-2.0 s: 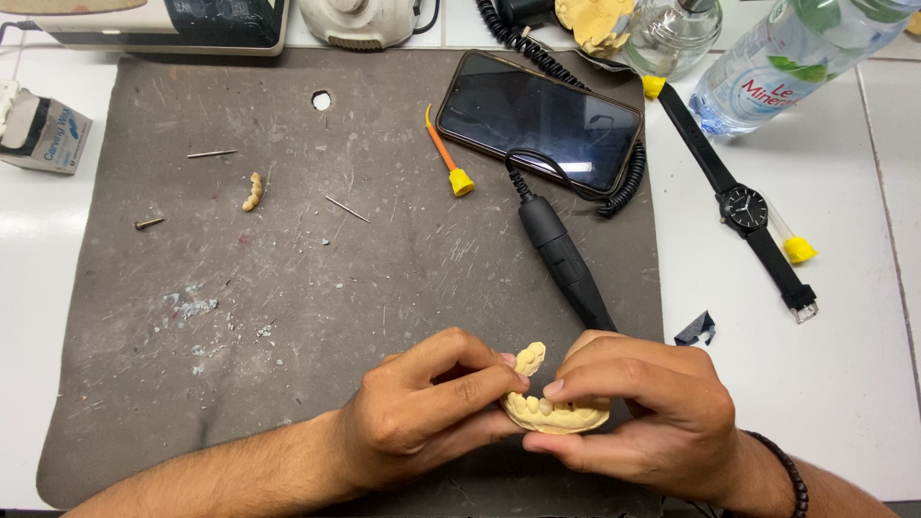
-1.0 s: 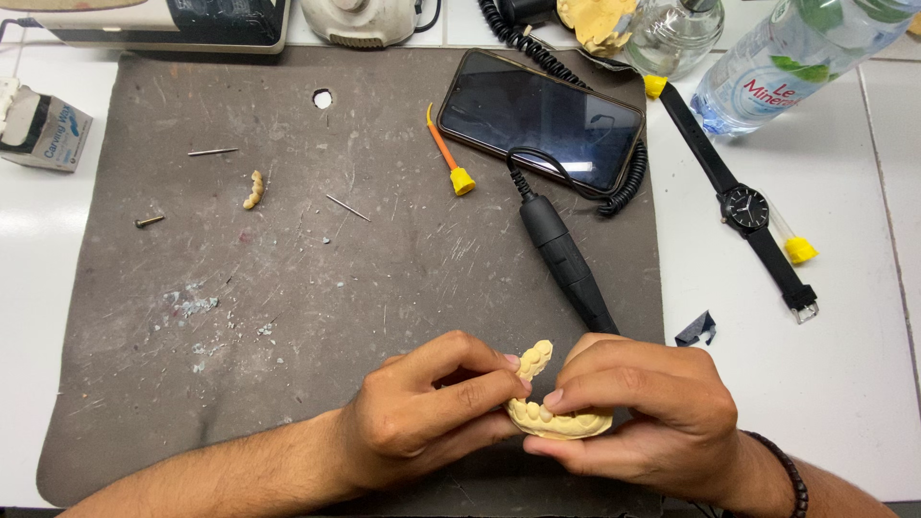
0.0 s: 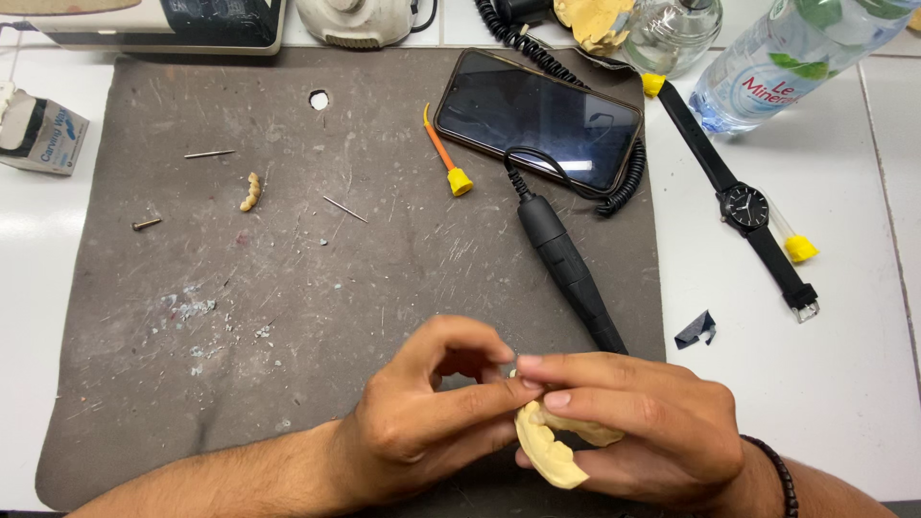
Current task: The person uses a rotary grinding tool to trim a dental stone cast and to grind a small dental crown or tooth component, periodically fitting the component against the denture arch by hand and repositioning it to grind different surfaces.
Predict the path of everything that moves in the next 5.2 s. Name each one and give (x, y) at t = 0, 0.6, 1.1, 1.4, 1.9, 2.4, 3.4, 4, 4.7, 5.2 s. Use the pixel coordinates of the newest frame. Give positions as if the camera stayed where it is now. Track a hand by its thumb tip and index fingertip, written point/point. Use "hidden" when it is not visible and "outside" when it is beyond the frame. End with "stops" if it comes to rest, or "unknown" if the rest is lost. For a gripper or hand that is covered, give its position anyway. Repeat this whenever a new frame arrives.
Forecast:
yellow dental stone arch cast: (547, 436) (548, 389) (557, 395) (560, 411) (558, 417) (550, 403) (542, 398) (545, 413) (544, 425) (523, 368)
left hand: (516, 419)/(532, 382) (502, 383)/(513, 344) (513, 408)/(522, 355) (511, 424)/(519, 371) (509, 431)/(521, 381) (507, 424)/(508, 365) (513, 409)/(507, 371) (522, 434)/(514, 386) (525, 438)/(525, 404) (490, 372)/(487, 329)
right hand: (510, 444)/(547, 377) (526, 409)/(546, 346) (528, 420)/(561, 354) (520, 439)/(544, 366) (521, 446)/(538, 378) (526, 427)/(559, 380) (532, 419)/(544, 373) (544, 450)/(561, 389) (556, 464)/(556, 420) (554, 409)/(539, 334)

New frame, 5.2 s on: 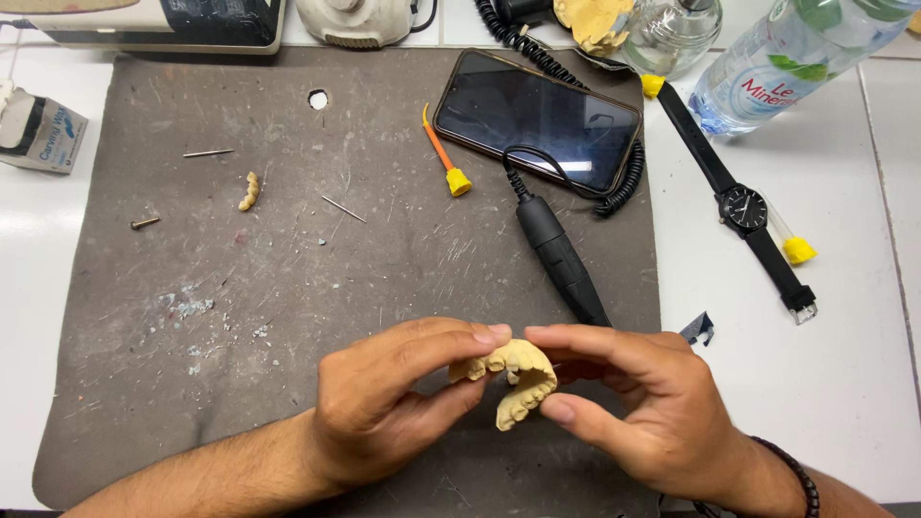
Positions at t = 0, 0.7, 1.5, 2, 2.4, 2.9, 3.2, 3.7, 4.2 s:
yellow dental stone arch cast: (521, 368) (525, 387) (535, 394) (528, 346) (543, 385) (545, 395) (542, 401) (541, 377) (542, 378)
left hand: (489, 372)/(485, 329) (514, 413)/(506, 365) (519, 416)/(516, 368) (523, 392)/(512, 347) (501, 421)/(514, 375) (517, 427)/(520, 388) (515, 432)/(516, 398) (513, 404)/(511, 348) (518, 400)/(506, 351)
right hand: (553, 410)/(538, 335) (544, 404)/(544, 361) (550, 414)/(555, 369) (519, 387)/(550, 303) (552, 398)/(576, 341) (551, 408)/(575, 355) (548, 412)/(568, 358) (558, 397)/(587, 352) (559, 398)/(591, 354)

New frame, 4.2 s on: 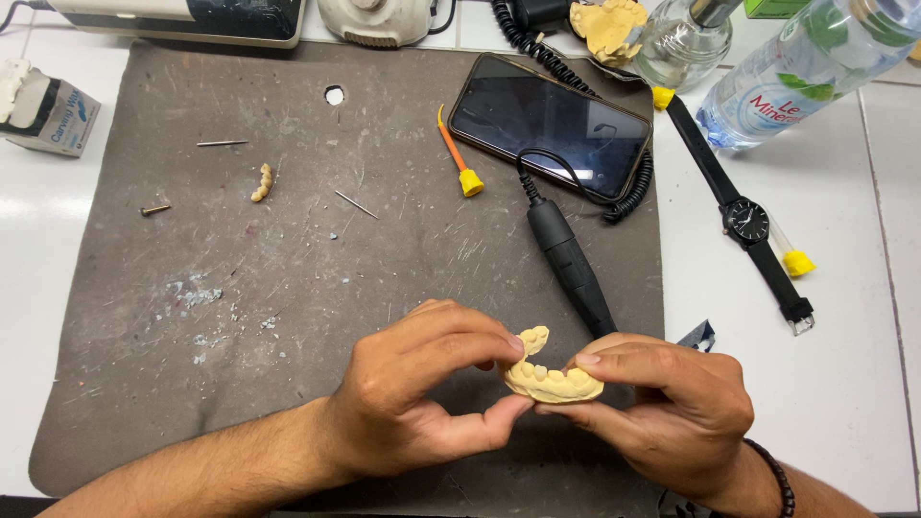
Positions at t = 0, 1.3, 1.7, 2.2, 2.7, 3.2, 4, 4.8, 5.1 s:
yellow dental stone arch cast: (544, 380) (528, 426) (528, 427) (527, 429) (528, 430) (527, 432) (524, 416) stops
left hand: (520, 401)/(511, 352) (542, 457)/(549, 348) (537, 452)/(550, 350) (537, 450)/(550, 352) (538, 451)/(551, 353) (541, 451)/(553, 355) (536, 437)/(536, 343) stops
right hand: (558, 401)/(592, 358) (551, 423)/(538, 410) (548, 429)/(536, 413) (547, 431)/(537, 412) (551, 423)/(535, 408) (548, 433)/(536, 421) (528, 442)/(537, 395) (527, 452)/(538, 395) (528, 451)/(546, 389)

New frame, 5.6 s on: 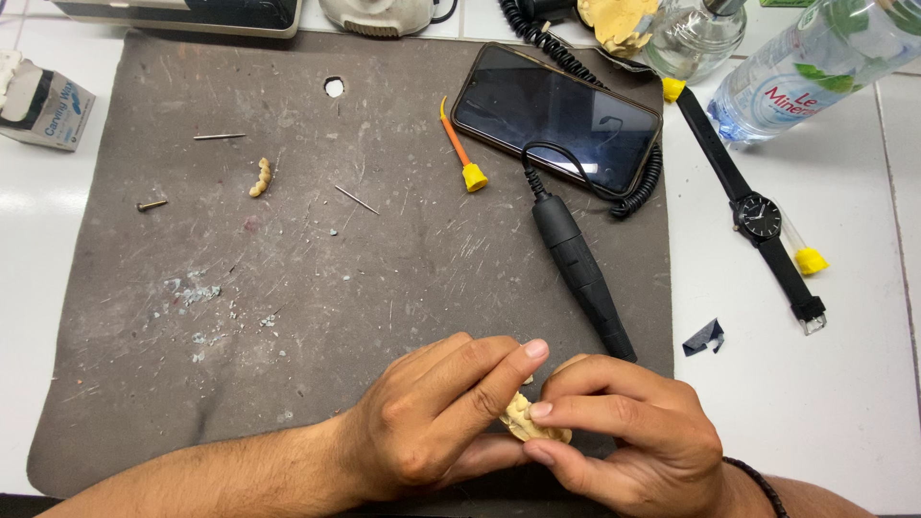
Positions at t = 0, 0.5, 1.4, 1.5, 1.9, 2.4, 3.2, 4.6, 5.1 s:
yellow dental stone arch cast: (525, 420) (520, 342) (566, 415) (566, 415) (567, 419) (568, 428) (570, 433) (549, 406) (571, 440)
small ivory dental crown: hidden hidden (547, 388) (549, 389) (548, 395) (548, 403) hidden hidden (554, 438)
left hand: (540, 444)/(537, 349) (512, 415)/(522, 316) (523, 433)/(521, 374) (527, 432)/(524, 375) (528, 435)/(535, 371) (528, 447)/(534, 387) (532, 454)/(541, 397) (503, 447)/(523, 403) (537, 468)/(534, 438)
right hand: (531, 448)/(541, 409) (533, 455)/(603, 365) (533, 422)/(570, 363) (536, 423)/(573, 364) (536, 429)/(557, 372) (535, 438)/(566, 377) (536, 440)/(557, 384) (560, 507)/(556, 361) (551, 517)/(586, 423)

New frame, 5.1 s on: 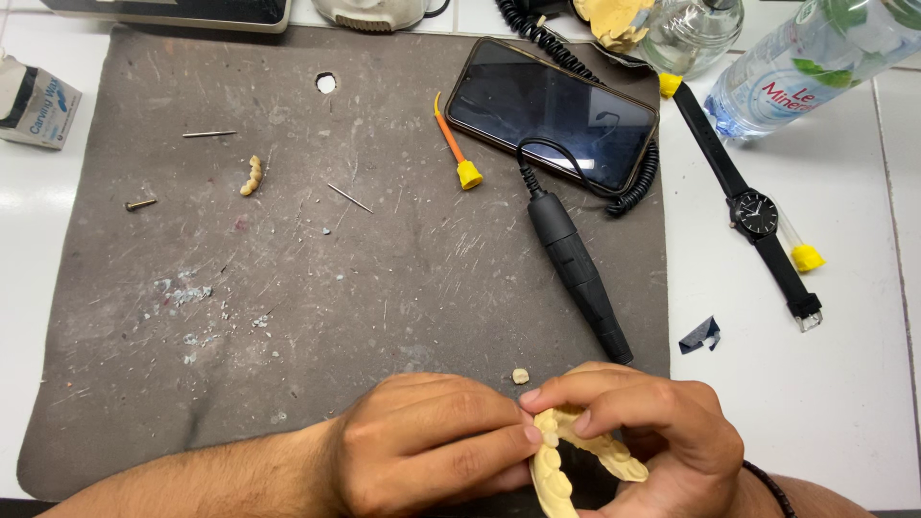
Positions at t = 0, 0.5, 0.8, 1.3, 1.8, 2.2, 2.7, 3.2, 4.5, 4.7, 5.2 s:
yellow dental stone arch cast: (567, 439) (559, 443) (558, 442) (557, 443) (557, 444) (549, 389) (528, 367) (537, 370) (543, 365) (543, 368) (538, 340)
small ivory dental crown: (550, 437) (548, 445) hidden hidden hidden (540, 395) hidden hidden hidden hidden hidden
left hand: (533, 467)/(530, 437) (536, 470)/(534, 442) (533, 472)/(541, 444) (534, 474)/(544, 443) (535, 477)/(546, 446) (517, 424)/(529, 388) (515, 387)/(505, 370) (525, 392)/(512, 373) (520, 387)/(514, 358) (519, 375)/(508, 348) (502, 353)/(508, 314)
right hand: (548, 515)/(583, 422) (548, 515)/(558, 439) (553, 512)/(556, 437) (587, 499)/(562, 442) (584, 497)/(556, 446) (517, 441)/(598, 376) (506, 384)/(534, 379) (503, 380)/(532, 385) (505, 376)/(543, 378) (484, 401)/(561, 376) (536, 390)/(536, 310)

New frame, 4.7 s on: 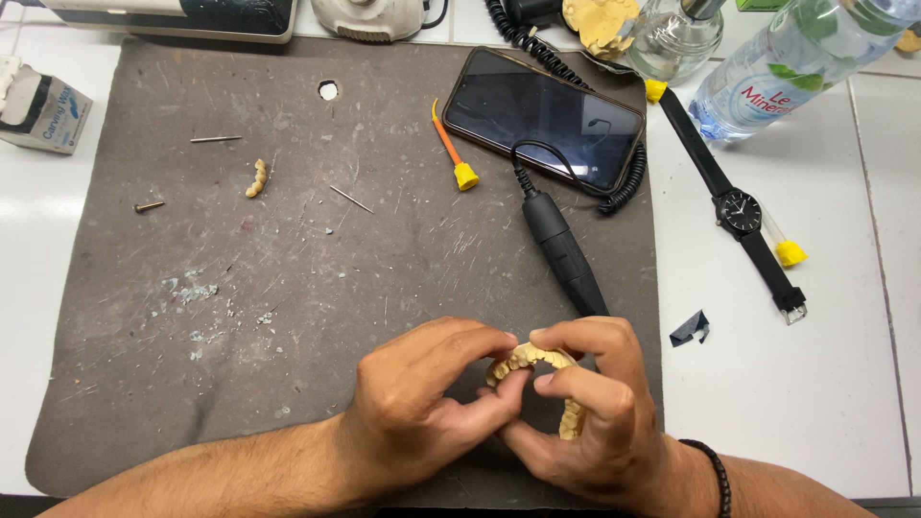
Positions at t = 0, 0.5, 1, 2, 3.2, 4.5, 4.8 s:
yellow dental stone arch cast: (540, 363) (535, 337) (541, 309) (566, 300) stops
small ivory dental crown: hidden hidden (508, 334) (543, 426) (544, 435) (545, 423) (541, 424)
black rotary grinding handpiece: (564, 258) (564, 258) (564, 258) (564, 258) (564, 258) (793, 405) (749, 447)
left hand: (517, 371)/(505, 343) (500, 349)/(505, 309) (504, 354)/(499, 320) (524, 425)/(548, 439) (526, 452)/(548, 431) (529, 431)/(552, 418) (524, 435)/(542, 416)
right hand: (482, 398)/(556, 369) (533, 387)/(532, 309) (543, 348)/(540, 286) (547, 433)/(559, 401) (559, 428)/(564, 413) (711, 445)/(735, 390) (595, 455)/(637, 414)

